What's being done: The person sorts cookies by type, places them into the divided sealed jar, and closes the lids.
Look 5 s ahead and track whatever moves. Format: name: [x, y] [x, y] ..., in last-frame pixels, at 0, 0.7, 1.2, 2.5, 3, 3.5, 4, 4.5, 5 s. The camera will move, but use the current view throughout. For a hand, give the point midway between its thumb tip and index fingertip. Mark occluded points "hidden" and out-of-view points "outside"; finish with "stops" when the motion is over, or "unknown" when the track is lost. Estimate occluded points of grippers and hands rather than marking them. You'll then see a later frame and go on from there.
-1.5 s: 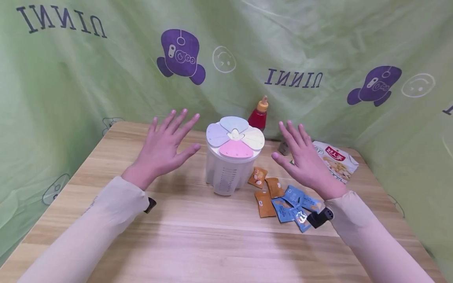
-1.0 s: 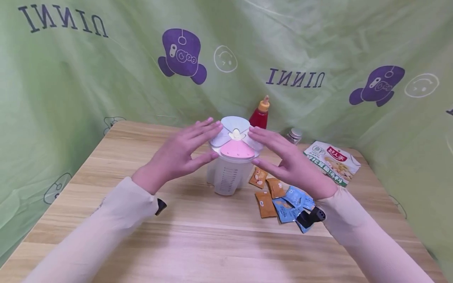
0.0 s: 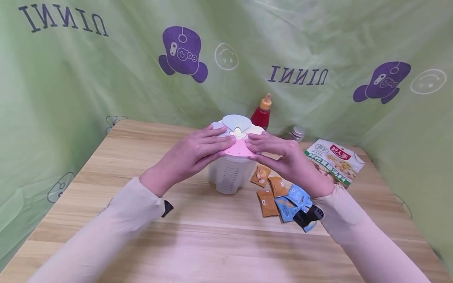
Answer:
pink petal lid flap: [239, 149] [240, 143] [241, 134] [242, 131] stops
orange cookie packet: [260, 175] [260, 175] [260, 175] [260, 175] [260, 175] [260, 176] [260, 172] [265, 164] [280, 143]
left hand: [228, 149] [231, 147] [232, 139] stops
right hand: [250, 155] [252, 147] [254, 134] [260, 128] [272, 144] [261, 171] [260, 169] [265, 159] [283, 138]

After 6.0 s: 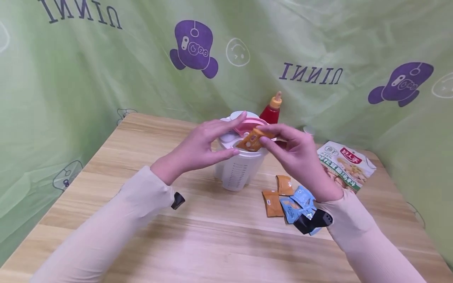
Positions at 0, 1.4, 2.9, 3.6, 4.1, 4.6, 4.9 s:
orange cookie packet: [285, 186] [285, 186] [284, 184] [284, 178] [294, 148] [287, 127] [270, 130]
right hand: [260, 136] [266, 140] [283, 180] [285, 173] [298, 143] [296, 120] [279, 123]

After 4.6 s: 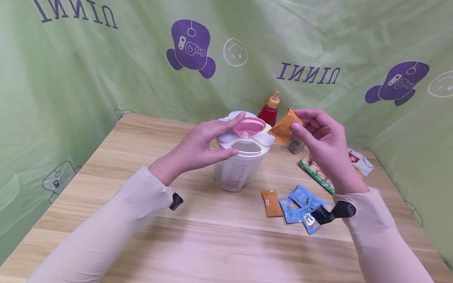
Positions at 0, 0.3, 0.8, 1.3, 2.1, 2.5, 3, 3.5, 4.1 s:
orange cookie packet: [285, 127] [268, 130] [247, 142] [248, 145] [245, 145] [243, 146] hidden hidden hidden
right hand: [295, 119] [277, 123] [255, 141] [250, 147] [252, 150] [251, 152] [263, 145] [282, 157] [269, 197]

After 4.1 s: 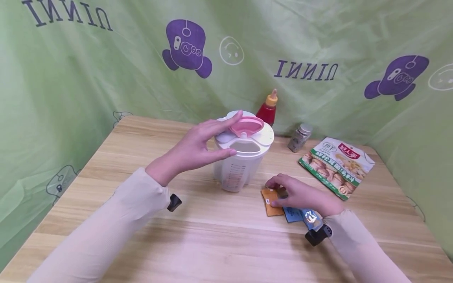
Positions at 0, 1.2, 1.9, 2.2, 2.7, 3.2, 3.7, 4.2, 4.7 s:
orange cookie packet: [272, 202] [271, 191] [277, 170] [288, 157] [282, 135] [257, 135] [245, 146] hidden hidden
right hand: [268, 196] [269, 187] [279, 164] [292, 150] [292, 129] [267, 131] [253, 146] [250, 153] [250, 153]

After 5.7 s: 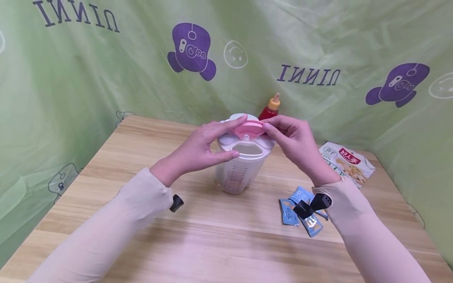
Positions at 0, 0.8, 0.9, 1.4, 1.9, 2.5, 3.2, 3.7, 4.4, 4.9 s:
translucent divided jar with flower-shaped top: [241, 157] [241, 157] [241, 157] [241, 157] [241, 157] [241, 157] [241, 157] [240, 158] [247, 157] [250, 158]
pink petal lid flap: [250, 129] [250, 130] [250, 131] [248, 141] [247, 147] [246, 149] [247, 149] [246, 149] [243, 146] [241, 140]
pale yellow petal lid flap: [266, 135] [266, 135] [266, 135] [266, 135] [266, 135] [266, 135] [266, 135] [263, 137] [268, 144] [263, 151]
left hand: [243, 136] [242, 129] [242, 130] [239, 142] [238, 149] [239, 151] [238, 152] [232, 174] [231, 154] [232, 132]
right hand: [262, 126] [262, 129] [262, 130] [262, 143] [262, 155] [261, 157] [279, 118] [275, 113] [290, 125] [299, 150]

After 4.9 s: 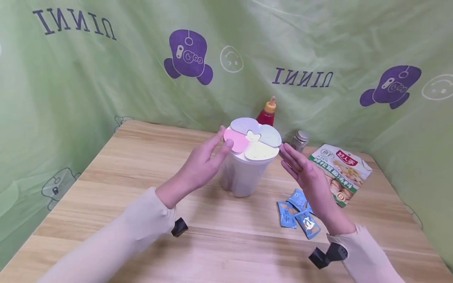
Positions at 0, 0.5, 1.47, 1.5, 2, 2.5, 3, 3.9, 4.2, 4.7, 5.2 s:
pink petal lid flap: [236, 141] [236, 139] [229, 134] stops
pale yellow petal lid flap: [259, 152] [254, 154] [253, 154] [253, 154] [253, 154] [254, 154] [253, 153] [256, 139] stops
left hand: [228, 134] [227, 131] [231, 133] [233, 135] [242, 156] [243, 158] [243, 157] [245, 145] stops
right hand: [295, 151] [291, 164] [286, 161] [285, 160] [266, 161] [268, 161] [269, 161] [269, 138] [267, 135] [268, 137] [296, 142]

